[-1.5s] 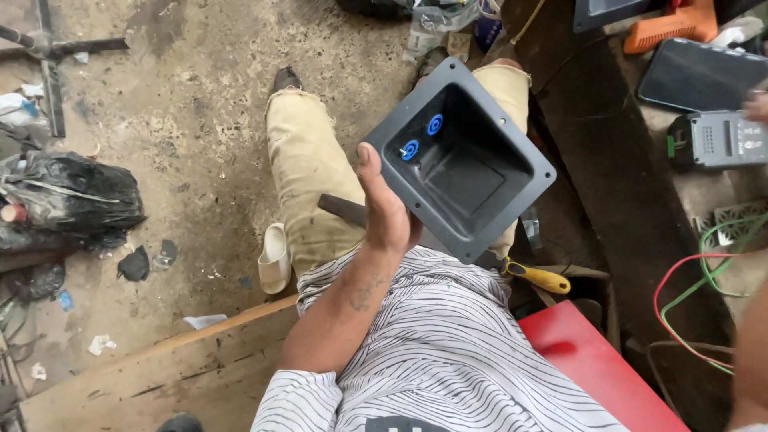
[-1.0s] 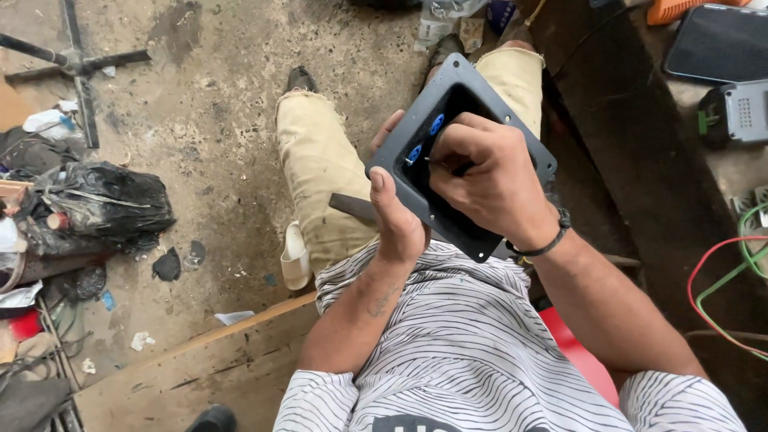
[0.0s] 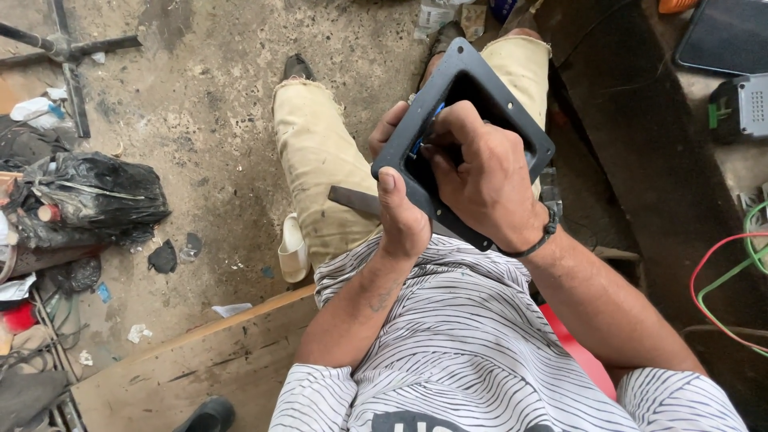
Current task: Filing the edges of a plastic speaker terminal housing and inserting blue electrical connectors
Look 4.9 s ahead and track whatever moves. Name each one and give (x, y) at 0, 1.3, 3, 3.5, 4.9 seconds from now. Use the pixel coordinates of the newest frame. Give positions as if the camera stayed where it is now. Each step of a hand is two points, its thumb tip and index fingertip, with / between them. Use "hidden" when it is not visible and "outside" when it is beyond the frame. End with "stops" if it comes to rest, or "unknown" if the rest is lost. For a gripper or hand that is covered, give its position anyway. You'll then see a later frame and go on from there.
black plastic speaker terminal housing: (461, 144) (475, 147) (482, 153) (468, 159) (470, 155)
small silver screw: hidden hidden (444, 145) (437, 153) (429, 160)
left hand: (377, 171)/(393, 111) (386, 178)/(403, 107) (382, 137)/(434, 99) (385, 153)/(415, 110) (396, 174)/(407, 118)
right hand: (432, 147)/(435, 135) (442, 141)/(433, 128) (766, 68)/outside (472, 136)/(462, 134) (456, 128)/(455, 129)

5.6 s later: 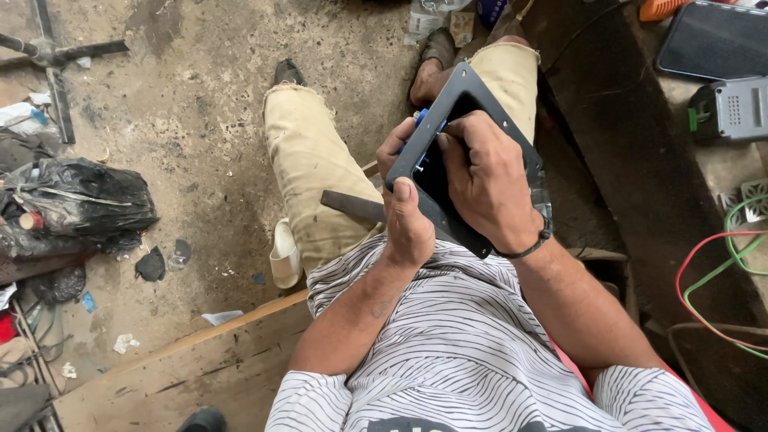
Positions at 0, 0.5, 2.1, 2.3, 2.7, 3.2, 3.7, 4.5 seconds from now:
black plastic speaker terminal housing: (461, 161) (463, 161) (478, 161) (478, 159) (464, 157) (448, 155) stops
small silver screw: (420, 167) (422, 169) (440, 153) (440, 152) (427, 151) (419, 153) (420, 153) hidden
small silver screw: hidden hidden hidden hidden (496, 129) hidden hidden (437, 129)
left hand: (389, 183)/(397, 128) (390, 184)/(402, 126) (379, 144)/(436, 114) (381, 143)/(435, 114) (376, 146)/(428, 114) (383, 151)/(402, 112) (394, 152)/(403, 115) (401, 159)/(407, 120)

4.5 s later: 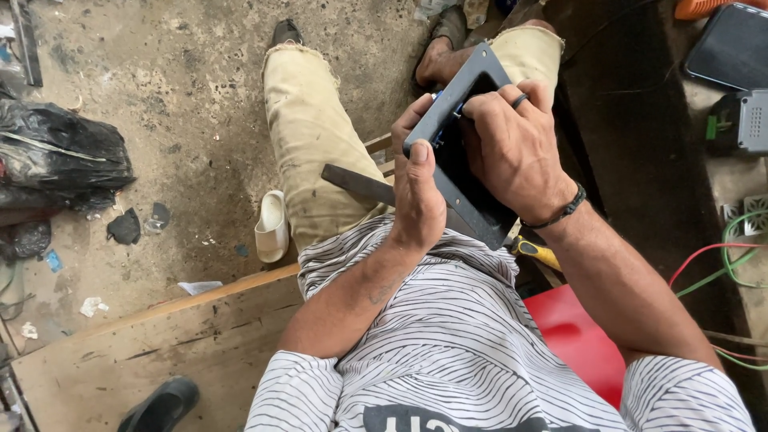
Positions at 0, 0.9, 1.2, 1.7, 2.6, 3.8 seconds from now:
black plastic speaker terminal housing: (473, 145) (473, 147) (474, 146) (472, 147) (470, 146) (444, 136)
small silver screw: (458, 115) (461, 113) (463, 113) (461, 114) hidden (428, 108)
left hand: (421, 144)/(427, 102) (421, 141)/(432, 102) (422, 141)/(435, 100) (421, 143)/(432, 101) (416, 143)/(431, 100) (369, 146)/(391, 97)
right hand: (467, 114)/(467, 116) (468, 111)/(474, 115) (471, 115)/(476, 118) (468, 120)/(470, 112) (471, 120)/(468, 113) (461, 132)/(469, 118)

